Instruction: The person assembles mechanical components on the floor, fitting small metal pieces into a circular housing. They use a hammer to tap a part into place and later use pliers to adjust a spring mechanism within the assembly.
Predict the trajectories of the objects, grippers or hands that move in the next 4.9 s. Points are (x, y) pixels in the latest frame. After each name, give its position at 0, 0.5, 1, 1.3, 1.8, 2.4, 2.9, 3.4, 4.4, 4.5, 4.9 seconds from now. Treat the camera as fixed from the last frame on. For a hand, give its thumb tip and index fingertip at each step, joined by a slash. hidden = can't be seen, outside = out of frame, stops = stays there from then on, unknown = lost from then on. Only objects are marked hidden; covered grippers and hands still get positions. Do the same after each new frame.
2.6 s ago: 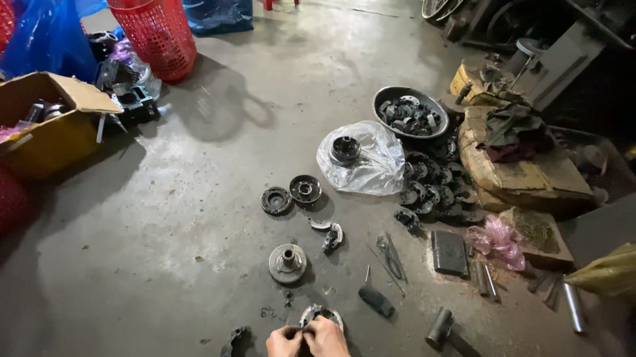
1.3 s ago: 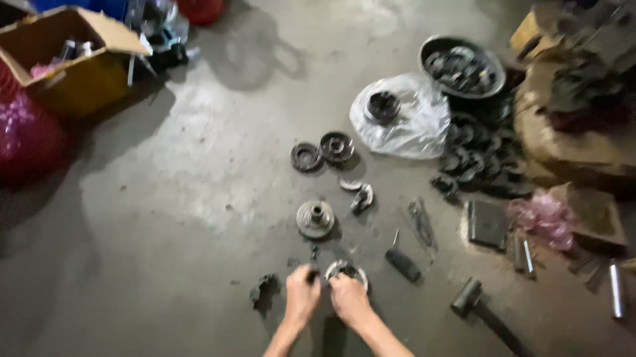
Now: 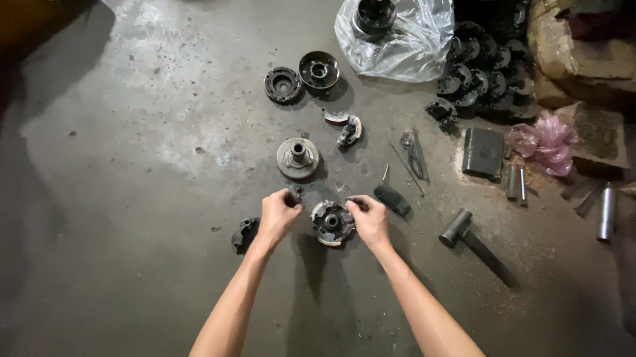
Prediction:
metal pliers: (411, 154) (411, 154) (411, 154) (411, 154) (411, 154) (420, 154) (425, 149) (376, 214) (336, 219) stops
small dark spring: (294, 199) (340, 208) hidden hidden hidden hidden hidden (324, 203) (325, 209) stops
left hand: (299, 209)/(297, 204) (340, 209)/(340, 214) (312, 225)/(312, 225) (310, 228)/(311, 227) (265, 200)/(270, 200) (269, 210)/(271, 204) (272, 207)/(274, 201) (324, 203)/(321, 201) (327, 215)/(325, 210) stops
right hand: (350, 204)/(349, 200) (343, 215)/(342, 210) (348, 238)/(350, 231) (349, 236)/(349, 233) (348, 238)/(350, 233) (422, 160)/(426, 156) (423, 144)/(427, 144) (384, 203)/(376, 209) (338, 228)/(344, 247) (338, 229)/(345, 248) (343, 223)/(345, 251)

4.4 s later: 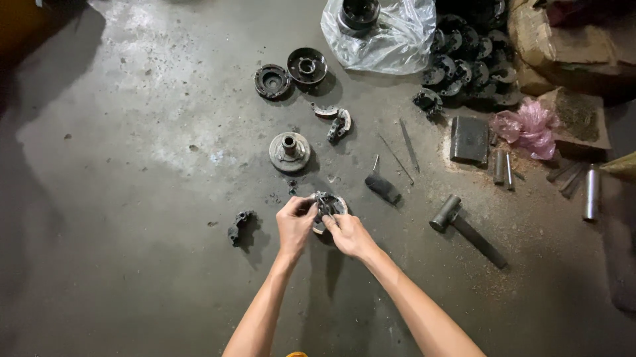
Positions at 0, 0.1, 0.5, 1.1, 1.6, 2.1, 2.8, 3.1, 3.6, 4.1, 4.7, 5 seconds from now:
round clutch shoe assembly: (327, 211) (328, 212) (326, 214) (322, 214) (322, 208) (322, 206) (316, 190) (316, 194) (307, 182) stops
metal pliers: (327, 210) (328, 211) (327, 210) (348, 215) (353, 216) (352, 212) (344, 207) (351, 214) (357, 193) (355, 194) stops
small dark spring: (314, 200) (315, 201) (316, 202) hidden hidden hidden hidden hidden (343, 199) (345, 202) (340, 204) (342, 208)
left hand: (317, 206)/(315, 201) (318, 207)/(317, 203) (319, 205)/(318, 203) (311, 207)/(311, 202) (321, 192)/(321, 194) (322, 198)/(322, 197) (328, 204)/(329, 198) (332, 195)/(331, 196) (339, 200)/(340, 201) (343, 204)/(344, 201) (335, 205)/(335, 206) (340, 210)/(340, 210)
right hand: (327, 218)/(334, 236) (327, 218)/(335, 237) (332, 212)/(336, 239) (349, 213)/(346, 229) (355, 216)/(351, 231) (355, 214)/(353, 230) (347, 201)/(349, 214) (358, 213)/(355, 223) (350, 198)/(356, 208) (349, 199)/(354, 208) (350, 201)/(355, 212) (349, 205)/(354, 213)

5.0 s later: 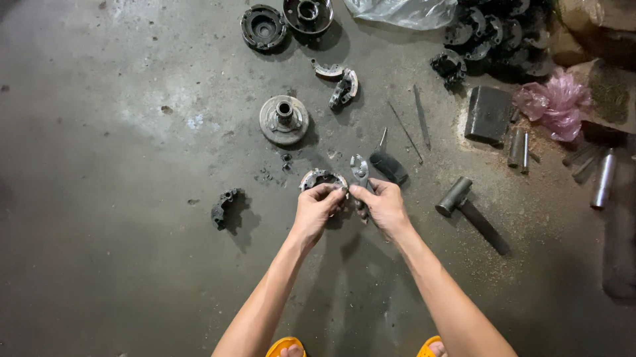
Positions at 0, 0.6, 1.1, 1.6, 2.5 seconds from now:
round clutch shoe assembly: (323, 188) (339, 187) (333, 183) (330, 171) (314, 173)
metal pliers: (361, 182) (355, 194) (363, 209) (353, 197) (342, 185)
left hand: (343, 191)/(342, 190) (319, 173)/(323, 170) (320, 161)/(321, 164) (323, 170)/(325, 166) (322, 178)/(325, 170)
right hand: (353, 187)/(358, 196) (352, 195)/(352, 207) (366, 211)/(362, 218) (354, 191)/(353, 191) (340, 174)/(345, 187)

